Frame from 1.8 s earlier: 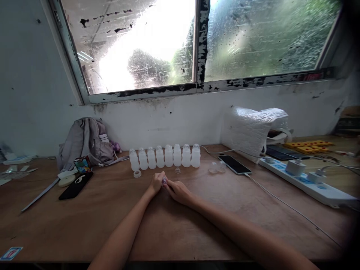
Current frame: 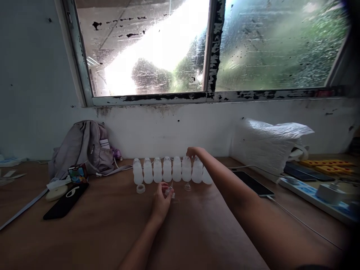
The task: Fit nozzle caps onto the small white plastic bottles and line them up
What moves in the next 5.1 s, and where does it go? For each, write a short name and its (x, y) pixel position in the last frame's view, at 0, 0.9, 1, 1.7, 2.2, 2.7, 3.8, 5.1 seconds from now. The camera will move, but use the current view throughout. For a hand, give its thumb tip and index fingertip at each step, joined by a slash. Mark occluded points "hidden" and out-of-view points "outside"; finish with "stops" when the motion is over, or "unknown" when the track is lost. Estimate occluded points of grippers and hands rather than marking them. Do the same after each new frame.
white plastic bottle: hidden (199, 188) (198, 202) (189, 208) (188, 209) (190, 212) (200, 214) (196, 210)
white collar with clear nozzle: (168, 192) (171, 197) (172, 198) (187, 196) (188, 197) (188, 197) (200, 198) (201, 197)
left hand: (172, 189)/(167, 186) (174, 197)/(174, 191) (175, 198)/(175, 193) (191, 200)/(190, 192) (198, 209)/(192, 191) (197, 207)/(191, 192) (208, 224)/(199, 197) (203, 218)/(196, 198)
right hand: (183, 153)/(187, 154) (201, 178)/(203, 177) (201, 191)/(200, 185) (184, 220)/(182, 197) (185, 220)/(181, 201) (194, 219)/(191, 188) (204, 201)/(197, 194) (208, 196)/(198, 190)

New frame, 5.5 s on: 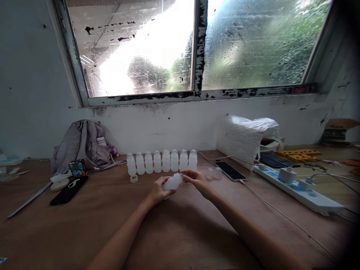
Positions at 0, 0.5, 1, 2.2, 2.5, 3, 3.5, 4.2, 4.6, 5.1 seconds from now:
white plastic bottle: (171, 184) (170, 185) (170, 187) (174, 187) (174, 191) (178, 189) (183, 198) (176, 186) (176, 189) (169, 185)
white collar with clear nozzle: (178, 178) (178, 180) (179, 181) (183, 182) (181, 181) (183, 177) (186, 182) (182, 178) (184, 186) (176, 180)
clear dome cap: (209, 174) (209, 174) (209, 174) (209, 174) (209, 174) (209, 174) (209, 174) (210, 175) (210, 175) (188, 174)
left hand: (175, 191)/(172, 177) (174, 191)/(174, 180) (173, 190)/(173, 180) (177, 191)/(175, 178) (178, 188)/(179, 183) (185, 192)/(181, 182) (190, 203)/(187, 190) (183, 194)/(176, 180) (179, 198)/(177, 181) (172, 191)/(170, 178)
right hand: (184, 176)/(180, 173) (184, 177)/(181, 175) (185, 178)/(181, 177) (185, 174)/(188, 183) (182, 179)/(177, 175) (183, 176)/(178, 177) (181, 179)/(180, 180) (197, 166)/(192, 167) (209, 173)/(208, 168) (192, 172)/(192, 171)

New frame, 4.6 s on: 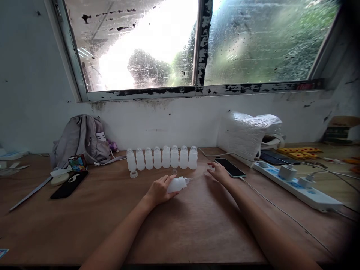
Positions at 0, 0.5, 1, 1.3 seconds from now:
white plastic bottle: (175, 185) (169, 181) (171, 183) (171, 184)
white collar with clear nozzle: (184, 182) (176, 176) (180, 178) (179, 181)
clear dome cap: (209, 172) (188, 171) (185, 177) (183, 180)
left hand: (178, 194)/(176, 177) (171, 187)/(170, 174) (173, 190)/(172, 175) (174, 192)/(173, 177)
right hand: (209, 170)/(207, 165) (192, 168)/(191, 167) (187, 173)/(185, 173) (187, 177)/(186, 177)

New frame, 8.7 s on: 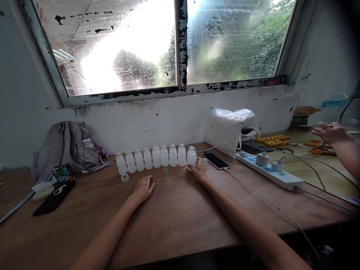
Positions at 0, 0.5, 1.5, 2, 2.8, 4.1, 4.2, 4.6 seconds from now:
white screw collar ring: (125, 178) (125, 178) (126, 176) (126, 176) (134, 173) (149, 177) (150, 178) (154, 180)
clear silicone nozzle: (165, 171) (165, 171) (165, 171) (165, 171) (163, 171) (153, 180) (154, 181) (160, 179)
left hand: (154, 183)/(153, 178) (154, 183)/(154, 178) (133, 175)/(132, 171) (129, 177)/(127, 175) (137, 174)/(136, 167) (151, 181)/(149, 173) (152, 183)/(150, 175) (156, 185)/(155, 175)
right hand: (189, 164)/(195, 157) (189, 161)/(190, 157) (187, 168)/(193, 161) (168, 176)/(168, 171) (165, 178)/(163, 170) (160, 187)/(151, 180) (161, 186)/(152, 180) (162, 179)/(159, 175)

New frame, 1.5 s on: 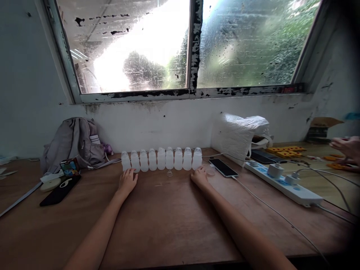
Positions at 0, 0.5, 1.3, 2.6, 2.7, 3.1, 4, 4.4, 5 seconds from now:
white screw collar ring: (130, 176) (130, 175) (139, 173) (154, 179) (154, 180) (159, 182) stops
clear silicone nozzle: (170, 173) (170, 173) (168, 174) (158, 182) (159, 183) (165, 182) (161, 182) stops
left hand: (137, 175)/(136, 171) (133, 177)/(131, 175) (141, 174)/(141, 167) (155, 183)/(154, 175) (156, 185)/(155, 176) (160, 187)/(160, 177) stops
right hand: (192, 173)/(199, 166) (172, 180)/(173, 174) (170, 182)/(168, 173) (164, 190)/(155, 182) (165, 189)/(156, 182) (167, 181)/(164, 178) (163, 183)/(161, 179) stops

